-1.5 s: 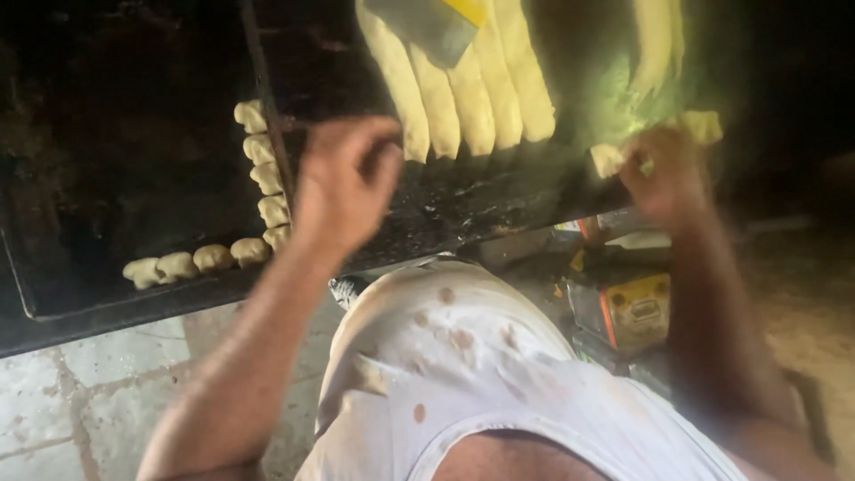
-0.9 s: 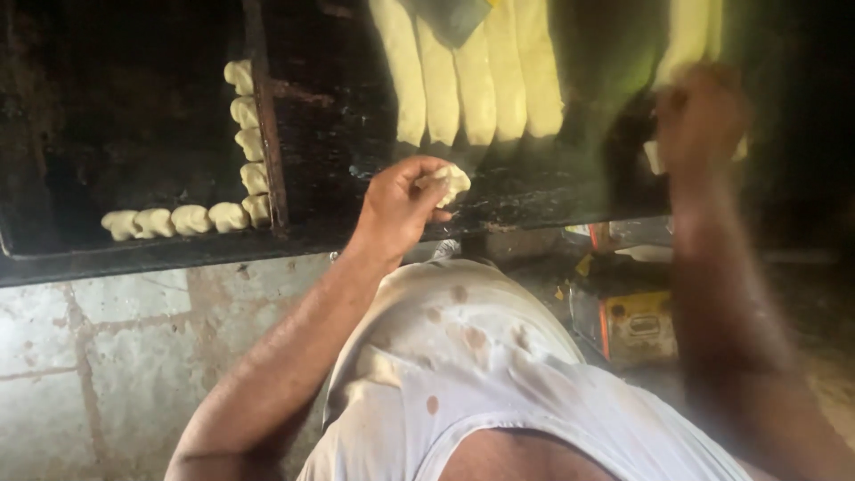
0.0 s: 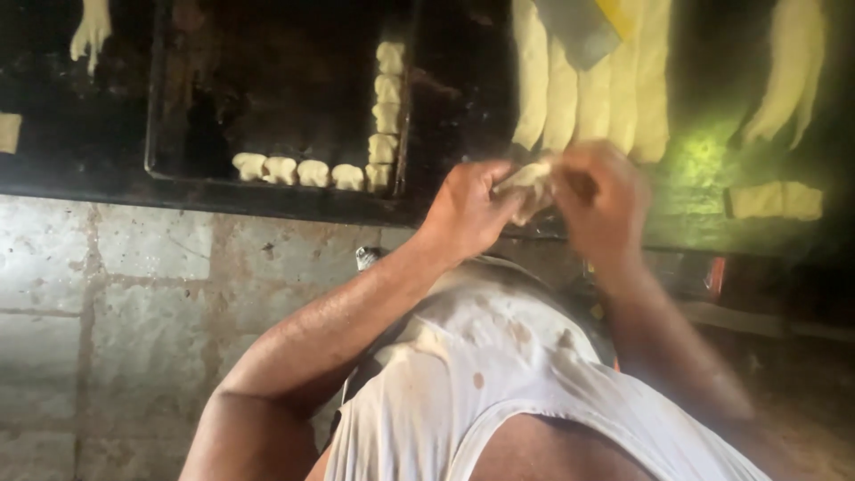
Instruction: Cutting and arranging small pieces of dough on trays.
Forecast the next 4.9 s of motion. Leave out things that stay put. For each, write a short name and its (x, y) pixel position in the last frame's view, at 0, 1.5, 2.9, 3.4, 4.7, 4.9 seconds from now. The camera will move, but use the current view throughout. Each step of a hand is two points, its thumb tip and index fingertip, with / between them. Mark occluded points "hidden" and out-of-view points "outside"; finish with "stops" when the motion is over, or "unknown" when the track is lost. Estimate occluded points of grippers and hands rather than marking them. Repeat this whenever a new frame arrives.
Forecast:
small dough piece: (529, 184) (496, 178) (366, 157) (326, 157) stops
small dough piece: (755, 200) (755, 200) (755, 200) (755, 200) (576, 190) (558, 193)
left hand: (526, 192)/(537, 194) (513, 193)/(500, 149) (403, 159)/(411, 146) (358, 144)/(363, 109) (556, 200)/(548, 188) (541, 206)/(528, 201)
right hand: (547, 180)/(543, 168) (531, 194)/(518, 170) (552, 166)/(549, 158) (780, 200)/(777, 187) (570, 193)/(569, 174) (564, 198)/(571, 183)

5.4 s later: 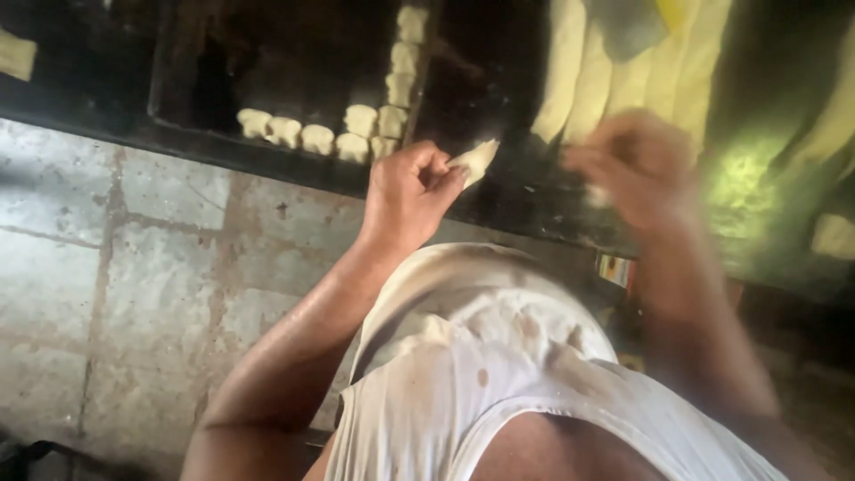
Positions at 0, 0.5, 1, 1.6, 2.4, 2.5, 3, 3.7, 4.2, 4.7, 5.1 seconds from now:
small dough piece: (473, 162) (506, 176) (491, 171) (476, 178) (349, 115) (368, 119) (338, 124) stops
small dough piece: (835, 237) (835, 237) (835, 237) (835, 237) (835, 237) (835, 237) (835, 237) (651, 230) (558, 195) (555, 194) (513, 177)
tiny dough scrap: (597, 195) (482, 151) stops
left hand: (464, 171)/(440, 181) (518, 185)/(529, 165) (504, 179)/(513, 159) (397, 132)/(356, 72) (416, 116)/(423, 90) (423, 124)/(433, 106) (399, 133)/(418, 110) (583, 236)/(587, 188) (542, 195)/(545, 186) (551, 211)/(552, 181) (527, 191)/(537, 172)
right hand: (575, 155)/(586, 146) (531, 161)/(538, 158) (521, 152)/(511, 141) (537, 176)/(534, 137) (515, 130)/(509, 115) (552, 143)/(548, 128) (657, 232)/(665, 217) (649, 240)/(656, 222) (550, 231)/(549, 212) (557, 176)/(580, 165) (541, 208)/(532, 199)

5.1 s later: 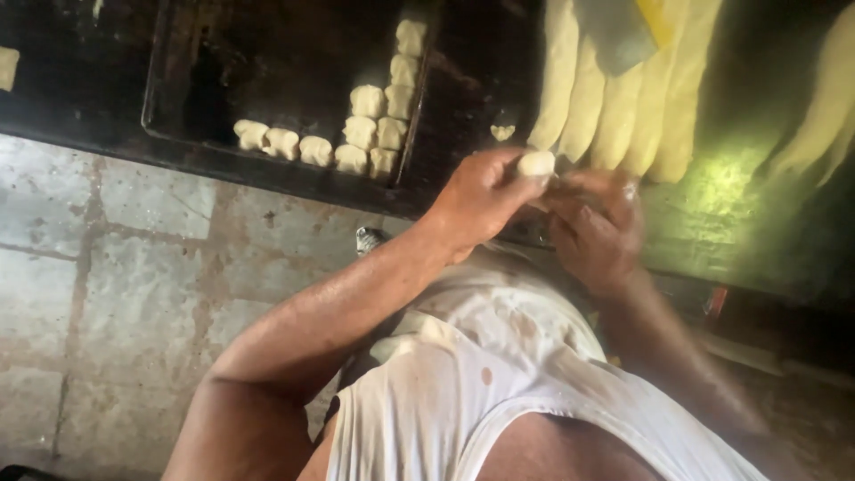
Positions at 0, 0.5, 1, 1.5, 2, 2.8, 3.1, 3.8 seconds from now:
small dough piece: (537, 168) (508, 154) (514, 142) (506, 147) (486, 150) (445, 96) (447, 95) (485, 68)
long dough strip: (687, 83) (687, 83) (687, 83) (687, 83) (687, 83) (687, 83) (687, 83) (771, 79)
tiny dough scrap: hidden (587, 221) hidden hidden hidden (566, 171) stops
left hand: (544, 185)/(552, 168) (518, 157)/(517, 140) (522, 152)/(516, 130) (511, 149)/(509, 122) (492, 159)/(488, 131) (442, 99)/(458, 84) (450, 99)/(455, 89) (591, 177)/(607, 134)
right hand: (556, 203)/(548, 193) (644, 206)/(606, 219) (536, 209)/(540, 197) (530, 202)/(542, 158) (524, 164)/(498, 124) (585, 144)/(581, 129) (632, 195)/(625, 183) (720, 129)/(739, 96)

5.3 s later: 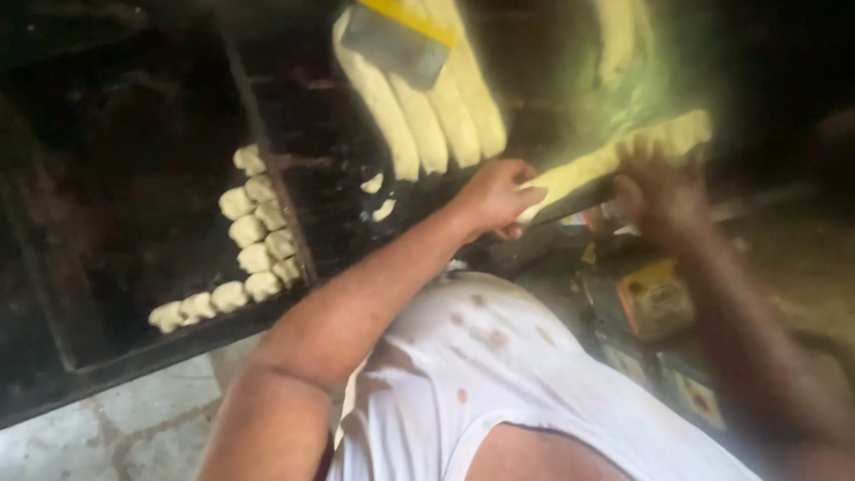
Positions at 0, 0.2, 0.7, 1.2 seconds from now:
long dough strip: (613, 159) (597, 159) (556, 166) (528, 176)
left hand: (544, 191)/(538, 185) (538, 187)/(531, 180) (540, 188)/(523, 167) (490, 202)/(495, 202)
right hand: (612, 187)/(620, 162) (585, 206)/(600, 161) (548, 217)/(559, 169) (518, 233)/(524, 188)

